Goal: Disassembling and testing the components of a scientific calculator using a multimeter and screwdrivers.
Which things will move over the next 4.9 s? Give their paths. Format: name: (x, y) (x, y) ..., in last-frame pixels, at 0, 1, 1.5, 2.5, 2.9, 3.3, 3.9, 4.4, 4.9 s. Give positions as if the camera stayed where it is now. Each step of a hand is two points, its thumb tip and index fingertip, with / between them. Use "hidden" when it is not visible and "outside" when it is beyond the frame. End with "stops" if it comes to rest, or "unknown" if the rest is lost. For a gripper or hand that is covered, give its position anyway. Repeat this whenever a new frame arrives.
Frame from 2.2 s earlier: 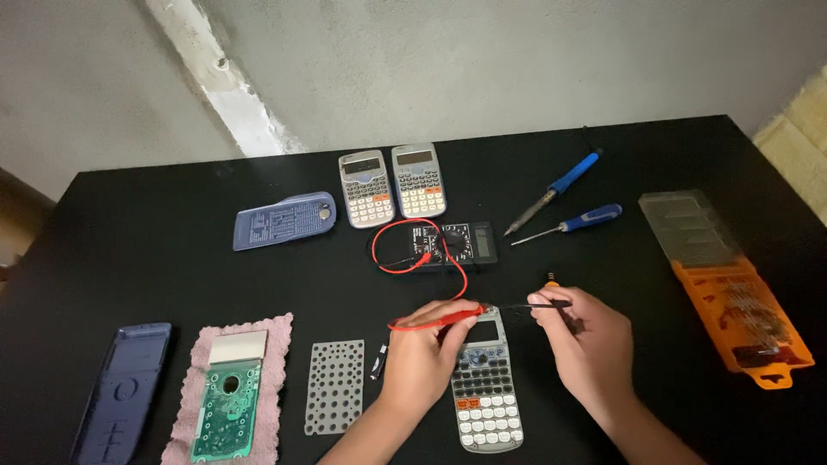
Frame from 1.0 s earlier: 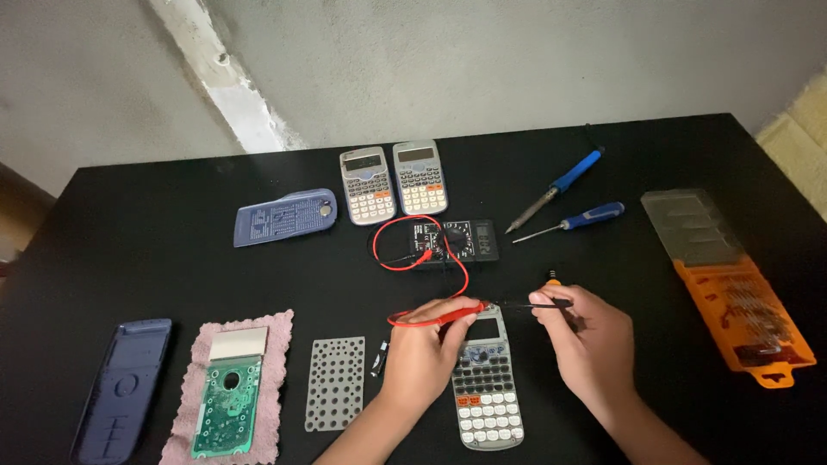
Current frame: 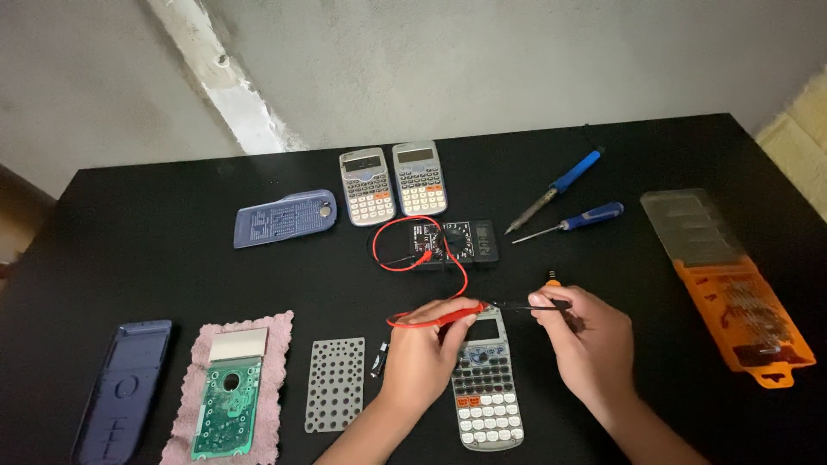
red test probe with lead: (447, 316) (449, 317) (449, 316) (449, 315) (449, 314) (449, 314) (448, 315) (411, 308) (406, 309)
black test probe with lead: (547, 306) (545, 306) (544, 306) (544, 306) (544, 306) (544, 307) (543, 309) (548, 319) (495, 325)
left hand: (469, 321)/(474, 308) (470, 321)/(475, 307) (468, 321)/(473, 308) (469, 320)/(474, 307) (469, 319)/(473, 308) (469, 319)/(473, 307) (469, 320)/(472, 306) (432, 319)/(433, 315) (426, 320)/(429, 308)
right hand: (536, 308)/(535, 299) (537, 309)/(534, 299) (536, 309)/(533, 300) (537, 308)/(532, 298) (536, 306)/(533, 298) (536, 308)/(535, 297) (536, 308)/(533, 299) (527, 322)/(530, 301) (504, 339)/(501, 320)

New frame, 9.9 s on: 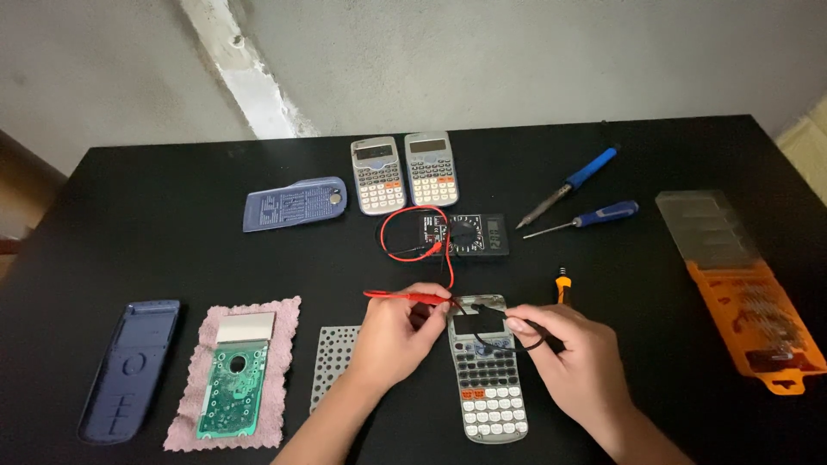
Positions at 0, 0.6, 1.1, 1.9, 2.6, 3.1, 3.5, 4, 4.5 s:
red test probe with lead: (416, 297) (417, 296) (418, 298) (423, 299) (462, 344) (495, 279) (515, 145) (490, 187) (486, 178)
black test probe with lead: (507, 315) (507, 316) (508, 317) (532, 310) (510, 339) (505, 274) (523, 139) (515, 179) (538, 176)
left hand: (441, 312)/(446, 304) (442, 312)/(448, 305) (442, 312)/(449, 305) (444, 307)/(444, 305) (498, 351)/(491, 340) (499, 357)/(497, 318) (470, 290)/(469, 278) (458, 269)/(433, 197) (447, 266)/(438, 208)
right hand: (517, 330)/(512, 311) (518, 329)/(512, 311) (518, 330)/(513, 312) (532, 322)/(535, 309) (512, 352)/(508, 327) (531, 316)/(536, 289) (534, 155)/(544, 154) (506, 192)/(509, 184) (481, 234)/(478, 228)

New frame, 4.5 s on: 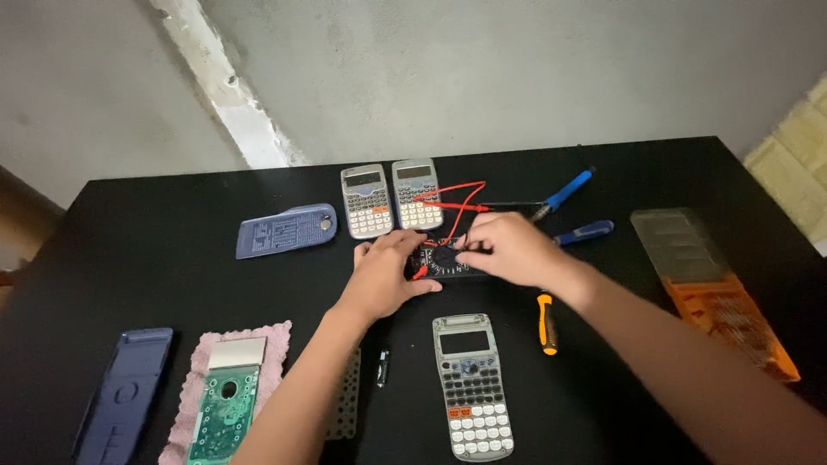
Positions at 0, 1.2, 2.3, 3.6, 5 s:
black digital multimeter: (451, 258) (451, 257) (453, 254) (201, 214) (167, 251)
red test probe with lead: (468, 207) (467, 206) (457, 230) (144, 210) (141, 261)
black test probe with lead: (517, 204) (495, 203) (468, 223) hidden hidden
left hand: (435, 292)/(424, 237) (437, 292)/(425, 237) (453, 293)/(431, 227) (225, 229)/(164, 229) (241, 276)/(188, 258)
right hand: (465, 260)/(463, 254) (492, 215)/(492, 199) (481, 229)/(468, 225) (524, 202)/(515, 188) (588, 278)/(584, 260)

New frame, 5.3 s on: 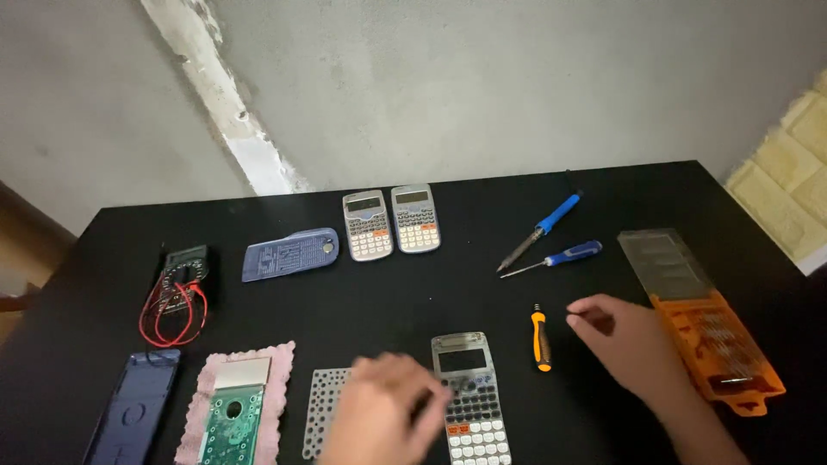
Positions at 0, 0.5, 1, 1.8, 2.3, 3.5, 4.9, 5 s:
orange screwdriver bit case with clear lid: (695, 314) (695, 314) (692, 310) (690, 306) (687, 307) (634, 264) stops
AAA battery: (734, 380) hidden hidden (675, 327) hidden (614, 318) (466, 263) (464, 267)
left hand: (444, 393)/(444, 398) (472, 439)/(453, 446) (469, 439)/(451, 444) (469, 429)/(457, 434) (470, 428)/(458, 433) (470, 394)/(475, 407) (465, 285)/(470, 285) (469, 288)/(467, 290)
right hand: (576, 326)/(575, 317) (749, 398)/(753, 405) (724, 389)/(744, 398) (673, 364)/(690, 331) (730, 389)/(750, 382) (615, 353)/(622, 303) (478, 310)/(471, 241) (477, 314)/(469, 244)

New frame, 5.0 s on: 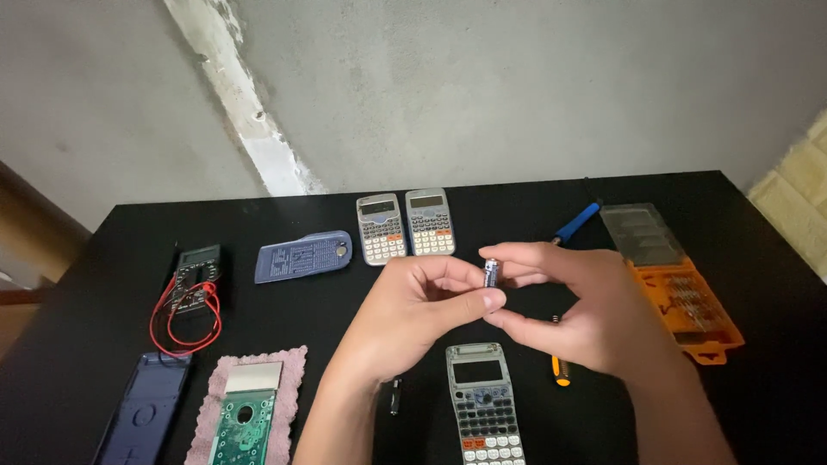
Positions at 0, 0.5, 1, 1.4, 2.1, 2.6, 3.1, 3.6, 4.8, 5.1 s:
AAA battery: (490, 278) (488, 275) (491, 280) (493, 276) (492, 279) (493, 280) (489, 273) (443, 316) (497, 342) (546, 356)
left hand: (493, 298)/(490, 300) (492, 295)/(488, 294) (483, 291)/(494, 272) (487, 286)/(498, 272) (490, 293)/(499, 275) (487, 289)/(505, 287) (492, 289)/(501, 286) (427, 329)/(433, 317) (500, 382)/(492, 354) outside/(470, 355)
right hand: (499, 325)/(494, 254) (496, 322)/(491, 246) (497, 322)/(494, 243) (497, 317)/(494, 239) (498, 318)/(493, 245) (501, 323)/(492, 249) (497, 317)/(486, 244) (528, 286)/(522, 237) (506, 378)/(487, 328) (548, 391)/(535, 339)

